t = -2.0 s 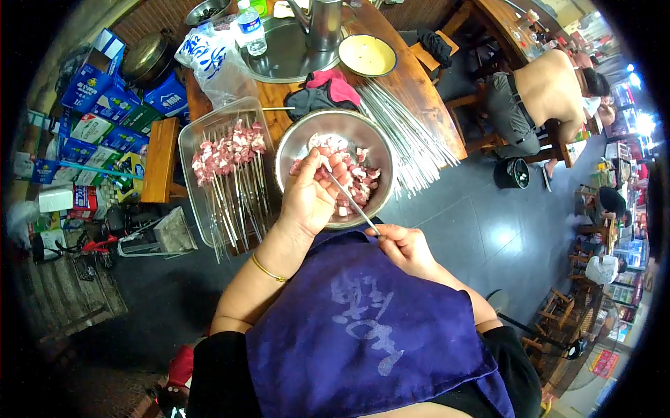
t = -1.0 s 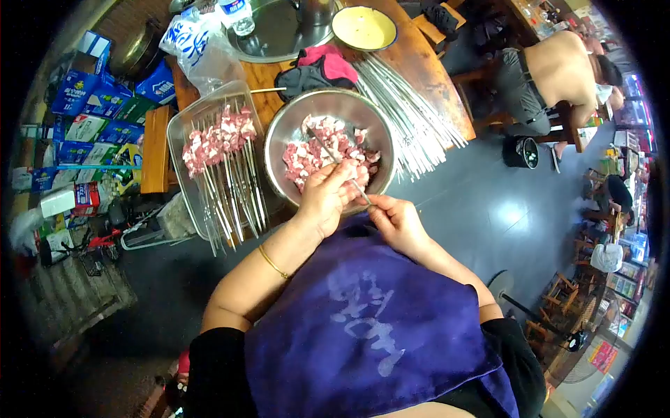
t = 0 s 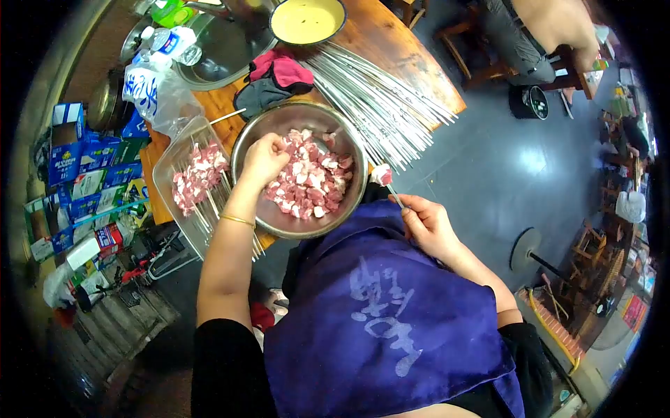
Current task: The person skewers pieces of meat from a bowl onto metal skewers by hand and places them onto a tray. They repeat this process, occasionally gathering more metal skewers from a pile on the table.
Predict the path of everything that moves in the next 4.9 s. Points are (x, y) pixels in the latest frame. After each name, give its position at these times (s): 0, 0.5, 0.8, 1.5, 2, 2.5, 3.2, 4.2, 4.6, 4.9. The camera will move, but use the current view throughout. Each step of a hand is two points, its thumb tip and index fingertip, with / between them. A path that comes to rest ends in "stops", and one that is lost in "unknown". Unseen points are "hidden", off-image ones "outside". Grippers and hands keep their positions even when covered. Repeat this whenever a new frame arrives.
metal skewer: (395, 194) (340, 226) (338, 230) (329, 239) (330, 236) (360, 210) (392, 207) (367, 215) (347, 222) (341, 223)
pink and white meat chunk: (382, 175) (326, 213) (323, 216) (314, 225) (315, 222) (348, 193) (382, 188) (358, 200) (334, 209) (329, 209)
pink meat chunk: (283, 149) (254, 175) (251, 180) (250, 193) (257, 191) (335, 180) (372, 174) (344, 189) (320, 197) (316, 198)
red meat chunk: hidden hidden hidden hidden hidden hidden hidden (294, 150) (272, 159) (261, 171)
left hand: (288, 157)/(283, 148) (246, 182)/(255, 171) (236, 186)/(244, 176) (244, 190)/(251, 183) (250, 190)/(261, 186) (301, 207)/(304, 206) (308, 176)/(310, 173) (281, 149)/(290, 143) (259, 160)/(265, 149) (241, 166)/(247, 156)
right hand: (403, 211)/(393, 201) (361, 245)/(348, 236) (359, 251)/(346, 240) (348, 252)/(333, 243) (350, 250)/(335, 240) (372, 228)/(361, 222) (400, 224)/(391, 217) (385, 236)/(373, 227) (366, 242)/(353, 231) (359, 243)/(346, 232)

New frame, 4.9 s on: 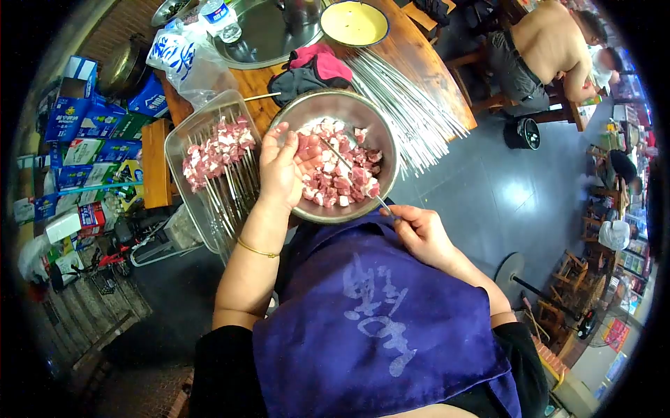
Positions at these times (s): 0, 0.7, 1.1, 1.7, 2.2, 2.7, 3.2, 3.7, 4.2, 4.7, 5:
metal skewer: (382, 204) (373, 205) (377, 206) (375, 209) (375, 207) (377, 209) (374, 213) (392, 197) (435, 200) (447, 207) (447, 203)
pink and white meat chunk: (372, 189) (361, 192) (365, 194) (362, 195) (363, 195) (365, 197) (362, 201) (383, 182) (430, 186) (442, 193) (443, 190)
pink meat chunk: (360, 177) (347, 180) (351, 181) (348, 182) (350, 182) (352, 184) (349, 189) (374, 172) (426, 173) (438, 181) (438, 178)
red meat chunk: (308, 144) (293, 135) (294, 136) (295, 137) (303, 137) (314, 150) (318, 160) (366, 162) (420, 159) (433, 167) (433, 164)
left hand: (289, 134)/(295, 127) (273, 135)/(295, 130) (281, 136)/(296, 131) (288, 139)/(299, 136) (299, 137)/(310, 136) (310, 140)/(320, 137) (308, 149)/(319, 148) (357, 184)/(346, 158) (345, 150)/(347, 144) (362, 141)/(364, 134) (365, 163)/(364, 151)
right hand: (398, 223)/(385, 213) (392, 225)/(378, 214) (395, 227)/(381, 215) (393, 228)/(379, 213) (391, 226)/(378, 214) (396, 229)/(383, 218) (393, 233)/(379, 221) (406, 216)/(390, 210) (442, 219)/(432, 211) (452, 223)/(442, 215) (452, 222)/(443, 214)

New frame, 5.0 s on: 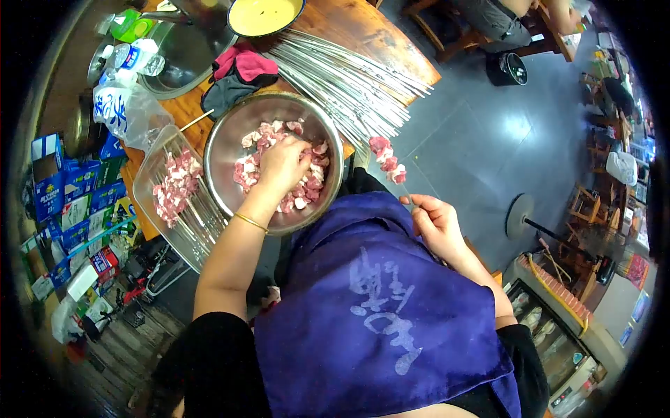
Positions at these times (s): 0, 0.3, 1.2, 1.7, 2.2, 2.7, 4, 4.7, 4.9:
metal skewer: (405, 189) (396, 195) (357, 212) (353, 215) (325, 231) (318, 227) (295, 222) (260, 249) (256, 254)
pink and white meat chunk: (398, 175) (388, 181) (346, 200) (342, 203) (310, 219) (302, 215) (278, 211) (254, 235) (249, 239)
pink meat chunk: (389, 162) (378, 169) (334, 188) (332, 192) (295, 211) (289, 207) (265, 203) hidden hidden
red meat chunk: (380, 146) (368, 154) (321, 176) (318, 179) (277, 200) (271, 197) (251, 196) hidden hidden
red meat chunk: hidden hidden hidden (244, 174) (224, 176) (221, 179) (222, 204) (202, 242) (199, 245)
left hand: (311, 159)/(308, 146) (287, 147)/(293, 139) (262, 186)/(256, 184) (237, 169)/(245, 162) (212, 177)/(220, 171) (214, 177)/(219, 173) (192, 209)/(226, 182) (203, 245)/(208, 222) (204, 251)/(209, 226)
right hand: (415, 210)/(402, 202) (407, 216)/(395, 207) (373, 232)/(361, 224) (371, 236)/(358, 227) (345, 246)/(331, 238) (339, 242)/(325, 232) (318, 239)/(308, 228) (284, 249)/(280, 244) (279, 252)/(275, 248)

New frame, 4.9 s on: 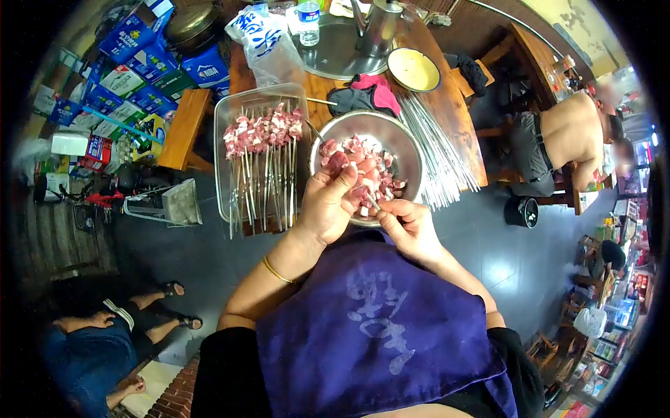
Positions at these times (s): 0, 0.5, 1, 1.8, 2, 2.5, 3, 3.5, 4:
metal skewer: (373, 202) (354, 191) (252, 173) hidden hidden hidden hidden hidden hidden
metal skewer: hidden hidden hidden hidden (425, 162) (455, 184) (457, 203) (443, 203) (433, 216)
red meat chunk: (338, 161) (304, 133) hidden hidden hidden hidden hidden hidden hidden
left hand: (348, 166)/(356, 156) (340, 177)/(352, 171) (258, 155)/(261, 158) (303, 150)/(303, 146) (316, 158)/(316, 152) (338, 162)/(337, 157) (359, 157)/(354, 157) (352, 130)/(359, 133) (359, 161)/(360, 155)
right hand: (382, 214)/(378, 211) (367, 206)/(363, 197) (409, 209)/(407, 201) (427, 169)/(428, 170) (428, 166)/(430, 165) (459, 194)/(454, 190) (458, 218)/(455, 213) (445, 218)/(442, 212) (434, 231)/(431, 225)

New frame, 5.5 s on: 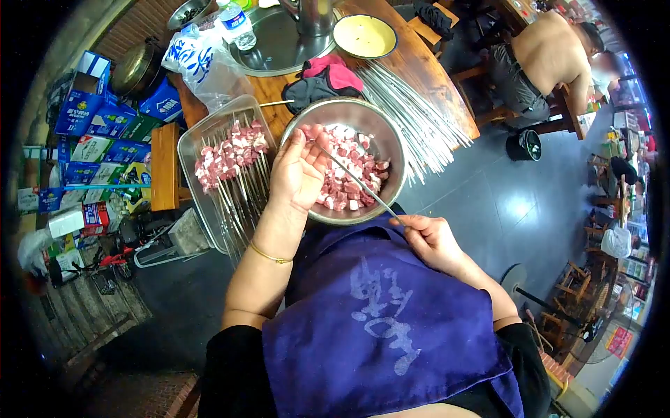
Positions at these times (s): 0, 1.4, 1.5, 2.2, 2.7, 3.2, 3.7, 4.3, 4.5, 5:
metal skewer: (377, 198) (405, 194) (408, 196) (400, 207) (385, 209) (386, 210) (388, 211) (388, 211) (386, 207) (379, 196)
red meat chunk: (312, 133) (393, 177) (398, 177) (388, 191) (373, 195) (374, 197) (375, 197) (377, 199) (375, 193) (371, 180)
pink and white meat chunk: hidden hidden hidden (334, 142) (317, 143) (321, 141) (326, 145) (327, 153) (332, 153) (366, 167)
left hand: (295, 133)/(305, 130) (353, 177)/(349, 169) (338, 160)/(334, 153) (323, 137)/(329, 133) (311, 139)/(318, 132) (312, 138)/(320, 131) (318, 143)/(327, 137) (323, 147)/(334, 143) (324, 148)/(335, 146) (353, 156)/(364, 156)
right hand: (410, 228)/(395, 221) (416, 221)/(405, 211) (418, 223)/(408, 213) (416, 231)/(405, 220) (408, 233)/(394, 222) (408, 232)/(395, 224) stops

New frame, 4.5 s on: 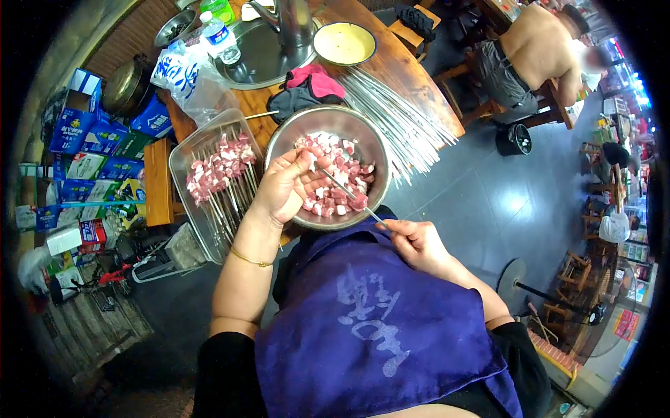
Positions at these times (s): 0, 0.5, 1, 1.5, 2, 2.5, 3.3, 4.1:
metal skewer: (370, 209) (362, 198) (371, 185) (384, 182) (363, 208) (368, 208) (374, 201) (363, 210)
red meat chunk: (358, 196) (353, 183) (357, 166) (372, 163) (348, 196) (352, 196) (359, 188) (348, 199)
pink and white meat chunk: (313, 160) (347, 171) (351, 158) (368, 154) (339, 189) (344, 189) (351, 182) (340, 193)
fatty meat chunk: hidden hidden (336, 178) (316, 168) (296, 157) (298, 155) (337, 177) hidden
left hand: (304, 155)/(316, 152) (333, 161)/(344, 161) (333, 182)/(334, 177) (304, 170)/(311, 156) (289, 156)/(290, 143) (290, 151)/(290, 137) (331, 174)/(332, 159) (297, 165)/(310, 161)

